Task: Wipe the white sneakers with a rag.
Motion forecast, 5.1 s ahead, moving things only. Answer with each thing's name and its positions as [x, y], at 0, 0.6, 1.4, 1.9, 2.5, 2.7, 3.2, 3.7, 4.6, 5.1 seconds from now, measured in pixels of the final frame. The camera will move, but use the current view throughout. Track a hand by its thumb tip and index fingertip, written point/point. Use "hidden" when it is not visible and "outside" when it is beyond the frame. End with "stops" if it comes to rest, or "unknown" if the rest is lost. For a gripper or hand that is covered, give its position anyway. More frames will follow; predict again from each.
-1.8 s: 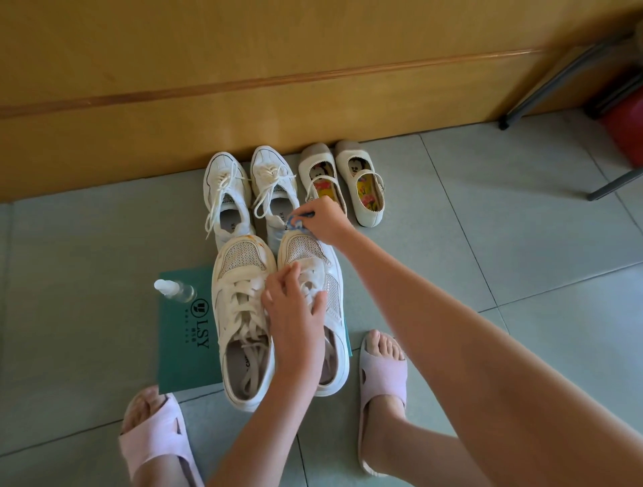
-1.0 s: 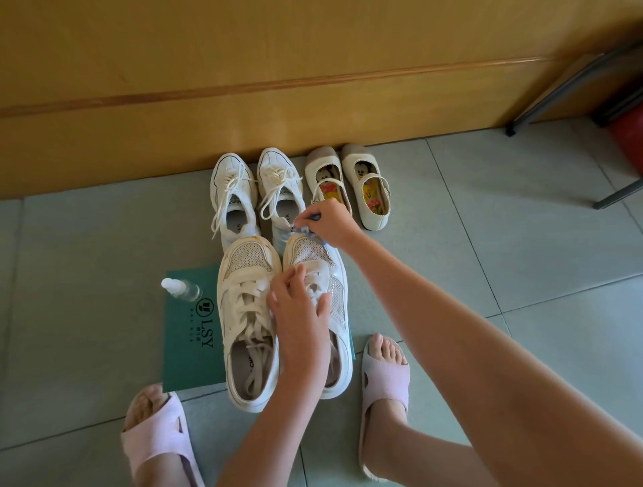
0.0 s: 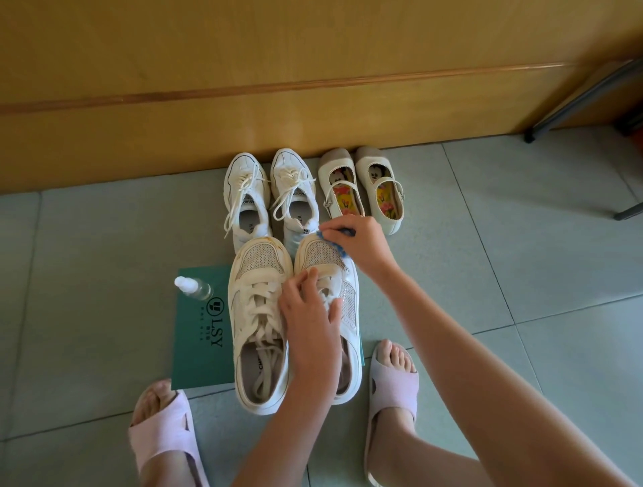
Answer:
blue patterned rag: [335, 239] [342, 241] [344, 244] [362, 283] [369, 357] [367, 376] [362, 402] [333, 308] [243, 293] [252, 283]
white mesh sneaker: [329, 316] [328, 316] [329, 316] [330, 316] [329, 318] [328, 318] [329, 319] [327, 350] [320, 324] [324, 322]
left hand: [338, 299]/[313, 273] [337, 300]/[312, 273] [338, 298]/[313, 272] [338, 298]/[314, 271] [338, 295]/[312, 271] [337, 296]/[312, 272] [342, 287]/[315, 269] [319, 277]/[339, 272] [238, 276]/[238, 266] [248, 268]/[241, 255]
right hand: [326, 233]/[322, 227] [331, 228]/[328, 226] [340, 234]/[337, 230] [357, 278]/[354, 270] [365, 350]/[364, 342] [361, 367]/[360, 358] [373, 388]/[371, 373] [346, 291]/[350, 280] [310, 291]/[345, 260] [314, 304]/[344, 262]

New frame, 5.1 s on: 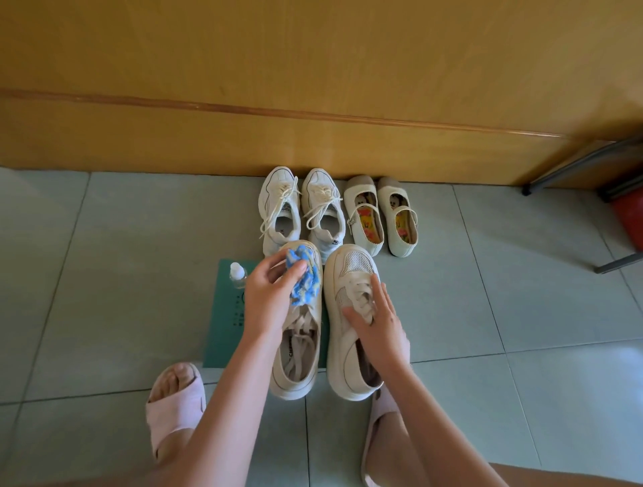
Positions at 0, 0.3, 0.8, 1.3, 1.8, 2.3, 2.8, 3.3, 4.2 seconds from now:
blue patterned rag: [302, 275] [326, 252] [355, 240] [355, 257] [359, 275] [360, 294] [358, 285] [354, 237] [354, 276]
white mesh sneaker: [352, 320] [361, 320] [365, 320] [369, 321] [373, 321] stops
left hand: [303, 261]/[295, 250] [329, 242]/[324, 231] [360, 235]/[356, 226] [355, 255]/[356, 254] [356, 272]/[355, 266] [357, 290]/[355, 284] [356, 271]/[359, 284] [348, 229]/[351, 217] [356, 270]/[353, 264]
right hand: [346, 303]/[375, 270] [361, 304]/[390, 270] [370, 302]/[393, 272] [373, 304]/[395, 273] [377, 306]/[395, 276] stops

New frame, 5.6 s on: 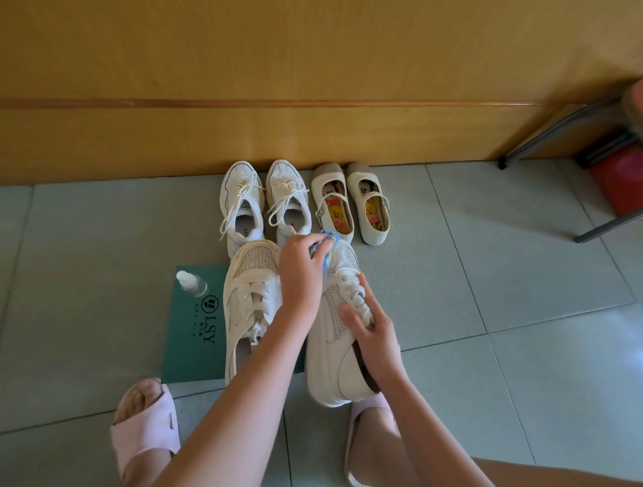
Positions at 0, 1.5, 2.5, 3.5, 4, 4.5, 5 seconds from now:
blue patterned rag: [325, 247] [318, 232] [321, 246] [315, 298] [319, 330] [322, 368] [335, 393]
left hand: [328, 237]/[325, 237] [318, 216]/[317, 215] [323, 236]/[322, 233] [314, 288]/[309, 282] [319, 323]/[316, 314] [324, 362]/[322, 351] [335, 382]/[335, 371]

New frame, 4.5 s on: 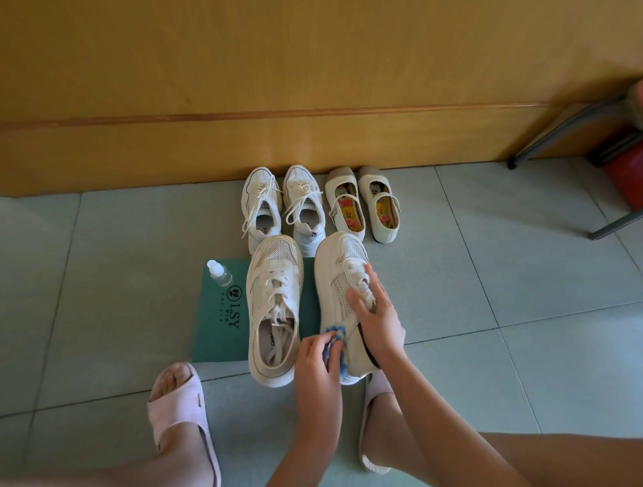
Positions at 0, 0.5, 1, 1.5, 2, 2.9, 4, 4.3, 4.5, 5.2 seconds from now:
blue patterned rag: [336, 347] [348, 369] [346, 361] [343, 393] [284, 322] [315, 288] [293, 226] [280, 235] [277, 237] [297, 239]
left hand: [337, 342]/[335, 332] [348, 360]/[347, 350] [344, 347]/[345, 339] [340, 372]/[344, 365] [278, 304]/[281, 301] [279, 286]/[250, 276] [274, 297]/[250, 283] [283, 296]/[256, 283] stops
right hand: [352, 288]/[367, 262] [346, 289]/[362, 261] [342, 288]/[356, 261] [337, 289]/[352, 263] [334, 284]/[344, 263] [311, 291]/[315, 264] [288, 223]/[285, 206] [280, 223]/[279, 217] [272, 232]/[267, 236] [292, 229]/[283, 227]

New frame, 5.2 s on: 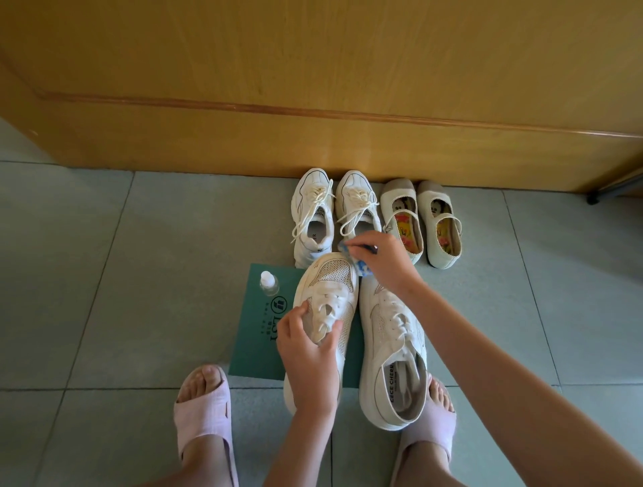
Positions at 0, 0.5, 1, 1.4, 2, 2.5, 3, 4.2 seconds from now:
blue patterned rag: [357, 258] [345, 255] [348, 255] [323, 253] [322, 253] [334, 247] [345, 263] [334, 246]
left hand: [338, 318]/[311, 303] [338, 318]/[312, 304] [338, 318]/[312, 303] [339, 317]/[313, 302] [346, 316]/[310, 302] [327, 309]/[304, 303] [315, 305]/[296, 303] [306, 306]/[292, 309]
right hand: [354, 246]/[344, 242] [337, 245]/[330, 248] [341, 246]/[336, 248] [333, 248]/[333, 257] [333, 250]/[330, 256] [344, 248]/[341, 256] [339, 265]/[337, 248] [331, 242]/[325, 241]

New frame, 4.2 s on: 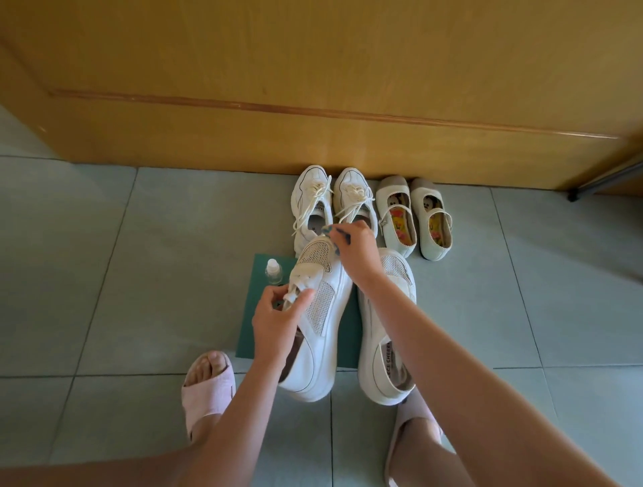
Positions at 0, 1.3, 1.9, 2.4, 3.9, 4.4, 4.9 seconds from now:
blue patterned rag: [335, 236] [321, 240] [347, 266] [344, 303] [327, 390] [359, 325] [336, 300]
white mesh sneaker: [315, 317] [320, 320] [317, 318] [319, 319] [323, 318] [326, 321] [325, 330]
left hand: [311, 289]/[297, 293] [316, 290]/[301, 290] [318, 289]/[300, 290] [319, 290]/[300, 291] [327, 290]/[305, 291] [336, 299]/[310, 291] [316, 285]/[322, 276]
right hand: [332, 232]/[326, 232] [328, 228]/[323, 243] [344, 259]/[343, 253] [342, 295]/[341, 289] [317, 386]/[329, 381] [358, 325]/[370, 318] [342, 304]/[345, 288]

